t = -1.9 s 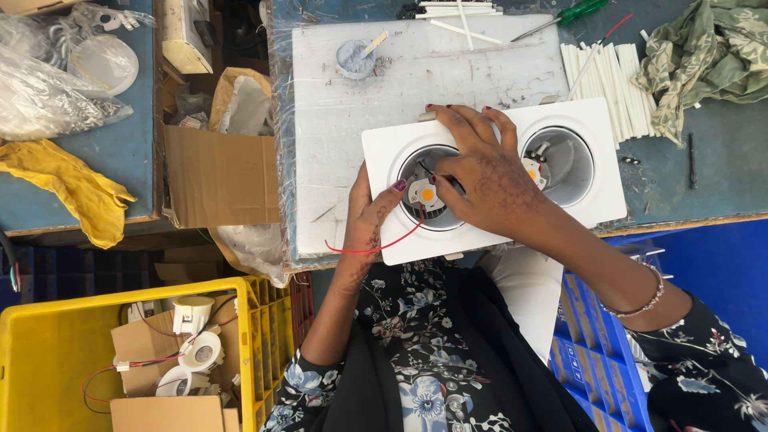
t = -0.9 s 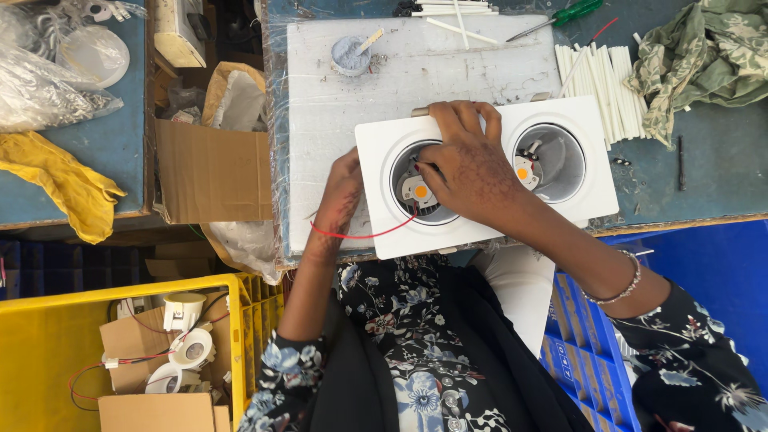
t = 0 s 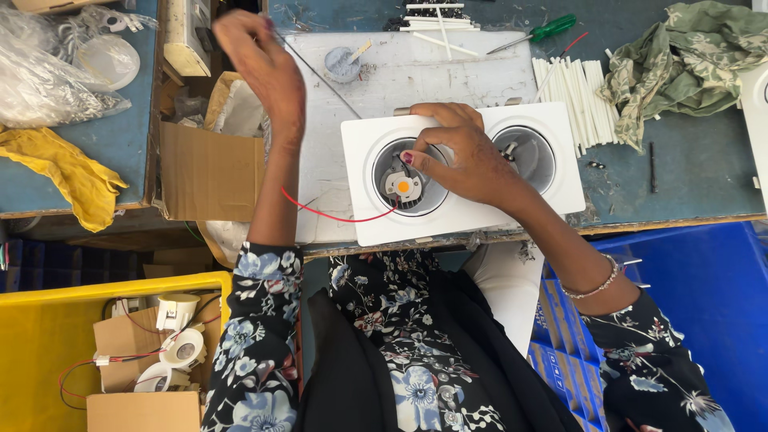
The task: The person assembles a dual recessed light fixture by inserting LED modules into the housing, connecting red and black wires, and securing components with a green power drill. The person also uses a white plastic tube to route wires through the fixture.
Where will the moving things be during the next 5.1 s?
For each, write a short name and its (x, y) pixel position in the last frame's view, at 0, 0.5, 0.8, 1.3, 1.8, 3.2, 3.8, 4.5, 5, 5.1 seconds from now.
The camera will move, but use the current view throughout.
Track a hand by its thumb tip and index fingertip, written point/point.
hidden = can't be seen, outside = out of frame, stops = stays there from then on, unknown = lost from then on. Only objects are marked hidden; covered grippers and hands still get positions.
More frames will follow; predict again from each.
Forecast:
white dual recessed light fixture: (462, 173) (469, 171) (463, 174) (464, 178) (464, 177) (466, 177) (456, 175) (446, 177) stops
black wire: (322, 78) (421, 90) stops
red wire: (342, 220) (332, 220) (468, 168) (435, 232) (429, 227) (357, 118) (320, 108) (300, 155) stops
left hand: (260, 29)/(264, 33) (367, 171)/(378, 156) (362, 166)/(376, 165) (366, 168)/(369, 146) (366, 170)/(367, 146) (335, 129)/(337, 133) (276, 115)/(285, 114) (386, 175)/(376, 173) (375, 186)/(374, 186) (375, 186)/(371, 182)
right hand: (408, 162)/(421, 163) (397, 213)/(408, 200) (482, 117)/(479, 125) (414, 176)/(435, 184) (408, 170)/(431, 178) (410, 184)/(411, 177) (400, 183)/(403, 179) (416, 141)/(407, 147) (409, 147)/(401, 151) (409, 146)/(401, 151)

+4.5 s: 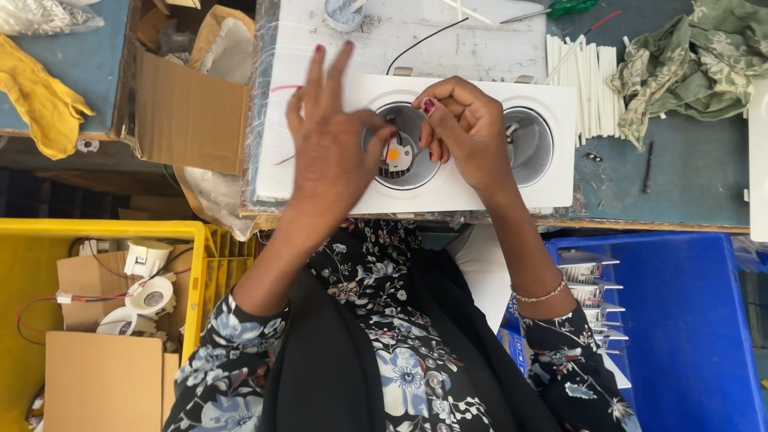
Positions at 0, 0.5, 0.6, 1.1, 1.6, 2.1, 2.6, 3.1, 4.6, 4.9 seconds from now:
white dual recessed light fixture: (456, 146) (456, 142) (457, 141) (457, 144) (464, 141) (466, 146) (479, 145) (461, 160) stops
black wire: (422, 40) (422, 40) (422, 40) (422, 40) (422, 40) (448, 41) (450, 8) (430, 11) outside (399, 0)
red wire: (286, 88) (286, 88) (286, 88) (286, 88) (286, 88) (421, 53) (443, 3) (431, 27) outside (389, 4)
left hand: (390, 136)/(379, 133) (375, 148)/(374, 148) (375, 147)/(372, 143) (384, 123)/(378, 127) (385, 129)/(385, 125) (372, 94)/(383, 83) (412, 48)/(421, 50) outside outside outside
right hand: (429, 101)/(418, 106) (421, 107)/(410, 111) (420, 106)/(410, 111) (418, 121)/(418, 115) (412, 144)/(408, 142) (414, 148)/(416, 150) (549, 116)/(566, 88) (639, 106)/(641, 107) outside outside

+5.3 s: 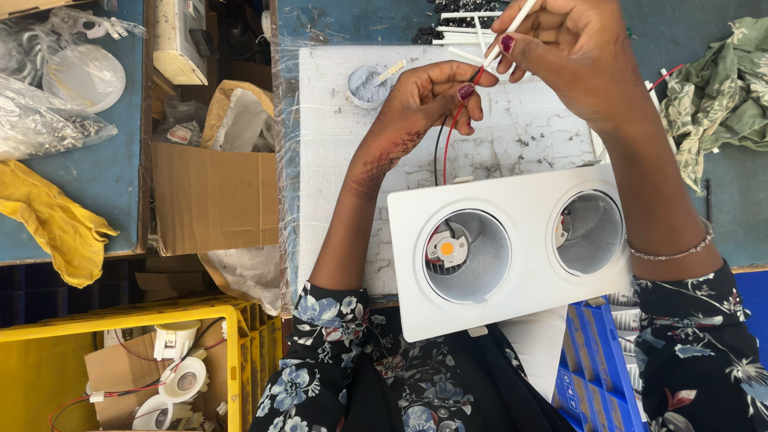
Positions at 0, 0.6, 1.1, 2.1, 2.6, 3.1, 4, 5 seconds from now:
white dual recessed light fixture: (520, 250) (520, 250) (520, 250) (530, 240) (532, 242) (539, 239) stops
black wire: (443, 124) (446, 129) (440, 179) hidden hidden hidden hidden hidden
red wire: (451, 127) (456, 133) (449, 177) hidden hidden hidden hidden hidden
thin white plastic tube: (514, 25) (506, 32) (471, 67) (405, 127) (409, 128) (428, 116) (440, 116) (431, 120)
left hand: (467, 91)/(492, 78) (456, 111)/(469, 101) (452, 146)/(456, 154) (409, 194)/(419, 173) (394, 193)/(402, 165) (421, 180)/(425, 162) (436, 175)/(439, 171) (432, 175)/(437, 171)
right hand: (510, 42)/(503, 35) (493, 53)/(490, 44) (465, 132)/(460, 130) (518, 144)/(534, 173) (514, 141)/(531, 173) (515, 138)/(531, 174) (521, 136)/(532, 172) (524, 134)/(528, 163)

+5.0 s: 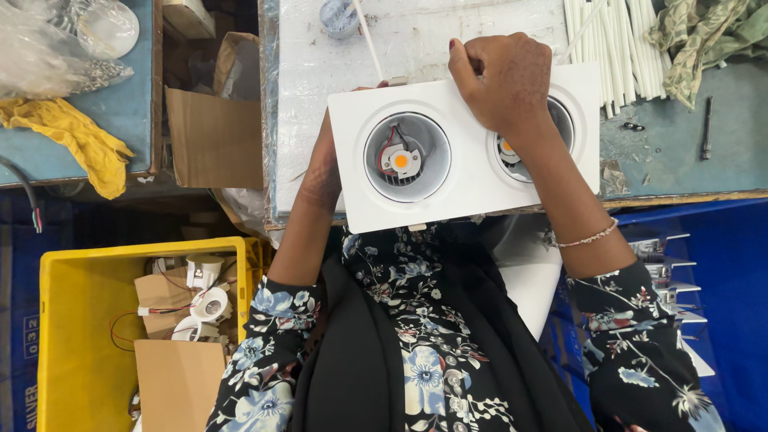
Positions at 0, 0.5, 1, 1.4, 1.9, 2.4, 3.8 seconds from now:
thin white plastic tube: (370, 41) (384, 44) (368, 44) (361, 62) (372, 63) (373, 55) (364, 49)
left hand: (374, 96)/(387, 97) (376, 108)/(390, 96) (376, 91)/(391, 105) (365, 115)/(377, 99) (370, 108)/(384, 96) (373, 95)/(388, 102) (363, 102)/(370, 79)
right hand: (455, 46)/(468, 79) (451, 46)/(469, 83) (450, 48)/(469, 86) (452, 49)/(474, 87) (453, 53)/(473, 86) (454, 49)/(473, 86) (464, 36)/(479, 61)

